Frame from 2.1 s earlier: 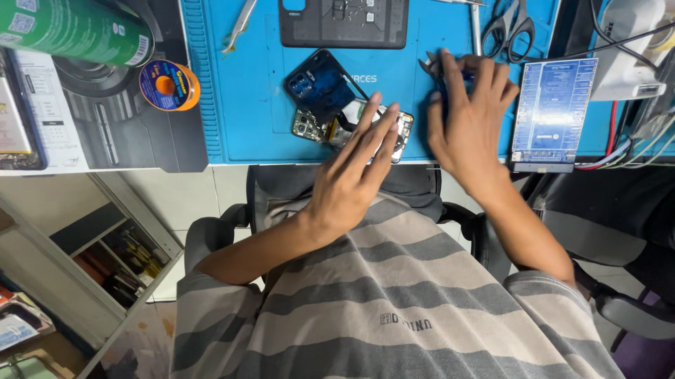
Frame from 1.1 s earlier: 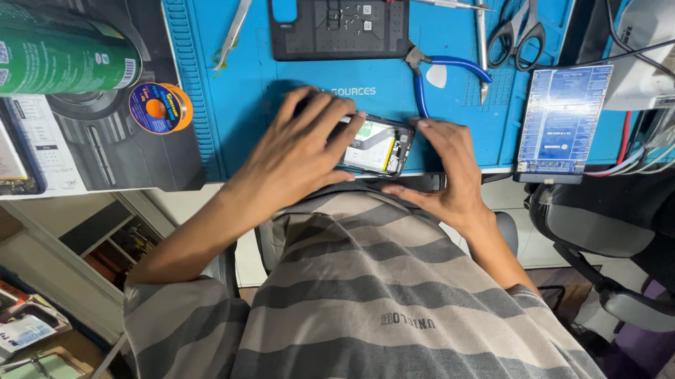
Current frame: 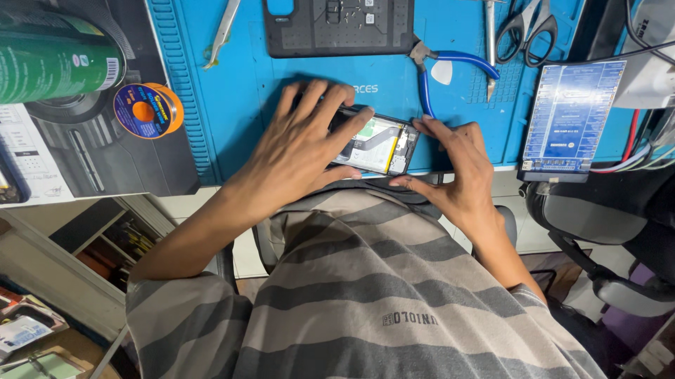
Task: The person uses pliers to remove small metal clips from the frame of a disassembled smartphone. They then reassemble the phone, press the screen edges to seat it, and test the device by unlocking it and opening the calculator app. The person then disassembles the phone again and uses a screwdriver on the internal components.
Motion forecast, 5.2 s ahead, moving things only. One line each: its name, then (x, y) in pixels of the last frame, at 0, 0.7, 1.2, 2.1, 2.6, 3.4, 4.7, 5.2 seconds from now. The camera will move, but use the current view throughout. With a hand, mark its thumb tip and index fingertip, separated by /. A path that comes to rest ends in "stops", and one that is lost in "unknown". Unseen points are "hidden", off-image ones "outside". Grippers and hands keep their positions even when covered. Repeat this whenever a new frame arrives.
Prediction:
black phone frame with camera cover: (356, 137) (364, 155) (355, 237) (453, 79) (507, 104) (414, 79) (568, 87) (558, 89)
blue-handled cutting pliers: (432, 65) (432, 65) (432, 65) (441, 90) (602, 53) (583, 127) (453, 176) (449, 178)
left hand: (358, 181)/(365, 113) (369, 202)/(372, 128) (224, 366)/(200, 169) (422, 151)/(432, 79) (418, 218)/(454, 126) (369, 151)/(379, 136) (415, 154)/(409, 135) (415, 172)/(415, 154)
right hand: (394, 186)/(428, 117) (401, 205)/(460, 139) (443, 262)/(491, 163) (451, 121)/(469, 72) (633, 88)/(601, 86) (609, 177)/(554, 127) (434, 181)/(475, 139) (432, 180)/(465, 149)

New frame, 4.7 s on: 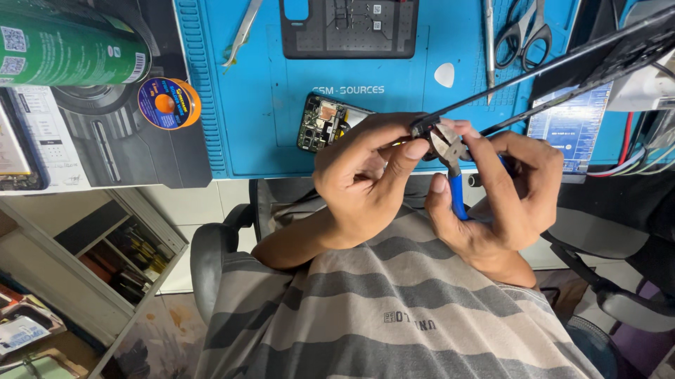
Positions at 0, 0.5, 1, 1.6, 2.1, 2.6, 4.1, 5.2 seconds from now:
black phone frame with camera cover: (559, 76) (550, 74) (510, 57) (483, 57) (471, 54) (499, 58) (516, 60) (488, 51)
blue-handled cutting pliers: (456, 163) (451, 165) (500, 157) (495, 173) (467, 151) (451, 144) (442, 144) (438, 134)
left hand: (421, 142)/(415, 125) (422, 157)/(422, 139) (405, 133)/(409, 119) (406, 130)/(407, 114) (415, 134)/(407, 113) (413, 141)/(401, 120) (402, 145)/(396, 124) (398, 129)/(392, 105)
right hand: (438, 170)/(476, 128) (436, 170)/(467, 138) (470, 211)/(468, 134) (537, 184)/(499, 190) (442, 176)/(475, 137) (446, 144)/(492, 112) (435, 141)/(458, 108) (428, 134)/(447, 113)

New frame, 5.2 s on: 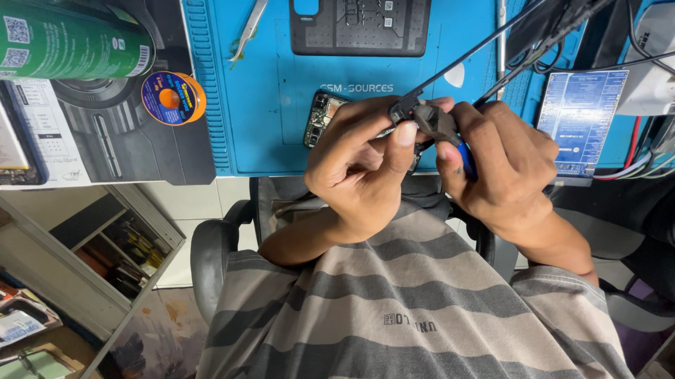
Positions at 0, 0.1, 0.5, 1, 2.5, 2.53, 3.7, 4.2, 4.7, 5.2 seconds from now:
black phone frame with camera cover: (506, 51) (504, 47) (506, 53) (507, 86) (541, 160) (541, 160) (526, 150) (532, 107) (533, 96) (518, 86)
blue-handled cutting pliers: (451, 135) (450, 133) (455, 135) (533, 153) (518, 154) (518, 154) (518, 126) (542, 152) (476, 182) (465, 183)
left hand: (409, 128)/(404, 104) (409, 125)/(403, 103) (405, 125)/(402, 105) (416, 135)/(403, 113) (432, 155)/(432, 144) (431, 155)/(432, 144) (437, 146)/(432, 136) (444, 166)/(432, 139) (437, 187)/(426, 155) (436, 192)/(425, 161)
right hand: (438, 134)/(458, 112) (435, 133)/(455, 109) (439, 145)/(461, 102) (507, 150)/(551, 100) (586, 160)/(556, 125) (585, 161)/(555, 128) (547, 121)/(560, 104) (539, 166)/(567, 103) (454, 179)/(497, 151) (442, 184)/(477, 158)

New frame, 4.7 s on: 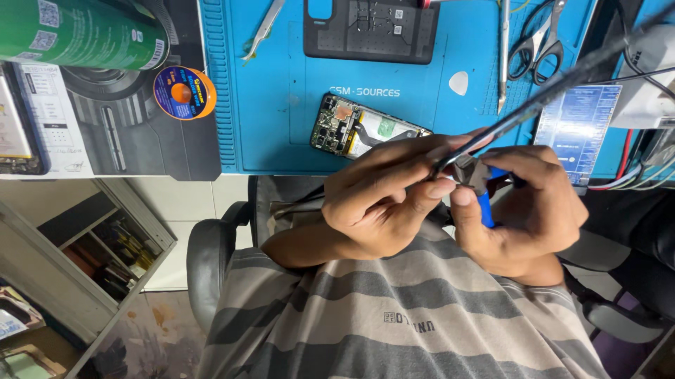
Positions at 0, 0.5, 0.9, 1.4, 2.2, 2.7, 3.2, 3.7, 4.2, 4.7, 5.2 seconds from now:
black phone frame with camera cover: (543, 100) (529, 91) (531, 89) (515, 89) (524, 86) (533, 91) (531, 89) (508, 84) (515, 93) (392, 28) (379, 108)
blue-handled cutting pliers: (480, 183) (470, 184) (466, 185) (464, 184) (461, 186) (457, 181) (460, 177) (459, 174) (475, 183) (626, 132) (469, 106)
left hand: (447, 185)/(439, 154) (446, 190)/(437, 159) (443, 188)/(428, 160) (446, 189)/(433, 159) (441, 187)/(428, 162) (433, 179)/(424, 153) (435, 176)/(424, 150) (437, 173)/(429, 151) (400, 134)/(398, 110) (365, 82)/(358, 62) (413, 177)/(422, 158)
right hand: (459, 180)/(500, 155) (449, 185)/(481, 161) (443, 188)/(474, 160) (440, 181)/(469, 164) (442, 189)/(459, 164) (440, 182)/(452, 161) (449, 181)/(449, 171) (454, 185)/(441, 175) (461, 201)/(459, 168) (603, 150)/(589, 125) (432, 135)/(431, 110)

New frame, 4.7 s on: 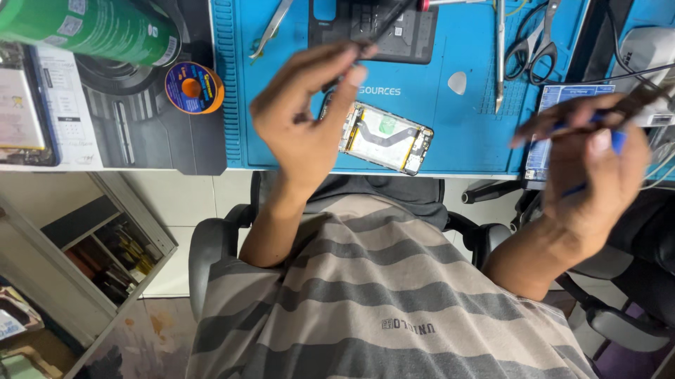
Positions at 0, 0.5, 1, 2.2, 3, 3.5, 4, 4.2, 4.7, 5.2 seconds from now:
black phone frame with camera cover: (385, 26) (376, 107) (369, 138) (367, 135) (367, 133) (369, 134) (373, 139) (375, 139) (377, 150) (369, 141)
blue-handled cutting pliers: (612, 121) (464, 104) (458, 96) (465, 84) stops
opened smartphone with exposed battery: (374, 135) (374, 135) (374, 135) (374, 135) (374, 135) (373, 134) (379, 140) (377, 139) (379, 149) (373, 141)
left hand: (361, 78)/(354, 59) (411, 174)/(419, 155) (357, 176)/(365, 109) (348, 172)/(362, 108) (347, 164)/(362, 109) (350, 167)/(368, 99) (351, 160)/(358, 113) (348, 149)/(357, 121) (357, 150)/(354, 139) (351, 144)/(351, 128)
right hand: (591, 139)/(577, 116) (428, 133)/(426, 109) (430, 117)/(427, 90) (404, 182)/(426, 128) (398, 180)/(425, 122) (402, 184)/(426, 125) (429, 146)/(428, 130) (429, 143)/(426, 135) (424, 156)/(424, 140) (423, 145)/(416, 132)

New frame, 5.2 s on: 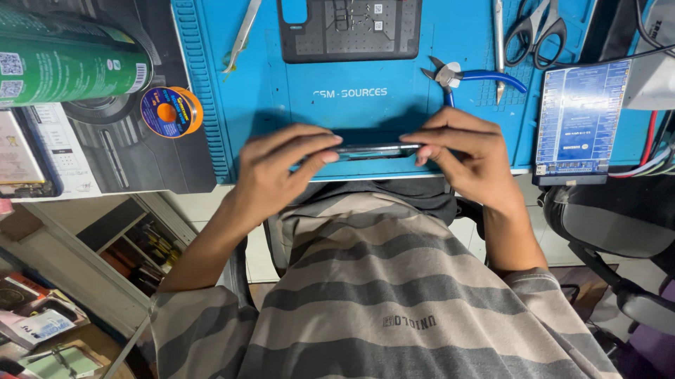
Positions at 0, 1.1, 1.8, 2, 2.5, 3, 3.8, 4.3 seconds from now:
black phone frame with camera cover: (359, 149) (368, 194) (376, 198) (379, 176) (412, 155) (423, 135) (396, 73) (375, 57)
opened smartphone with exposed battery: (361, 151) (373, 194) (380, 198) (382, 175) (415, 153) (424, 132) (396, 68) (373, 51)
left hand: (338, 154)/(336, 139) (299, 161)/(309, 151) (295, 167)/(307, 150) (299, 166)/(309, 143) (350, 203)/(349, 195) (366, 188)/(368, 186) (365, 156)/(383, 134) (372, 149)/(376, 116)
right hand: (418, 148)/(409, 136) (466, 186)/(453, 174) (483, 198)/(471, 177) (485, 176)/(480, 159) (510, 115)/(493, 108) (496, 114)/(469, 138) (441, 137)/(424, 129) (454, 146)/(443, 126)

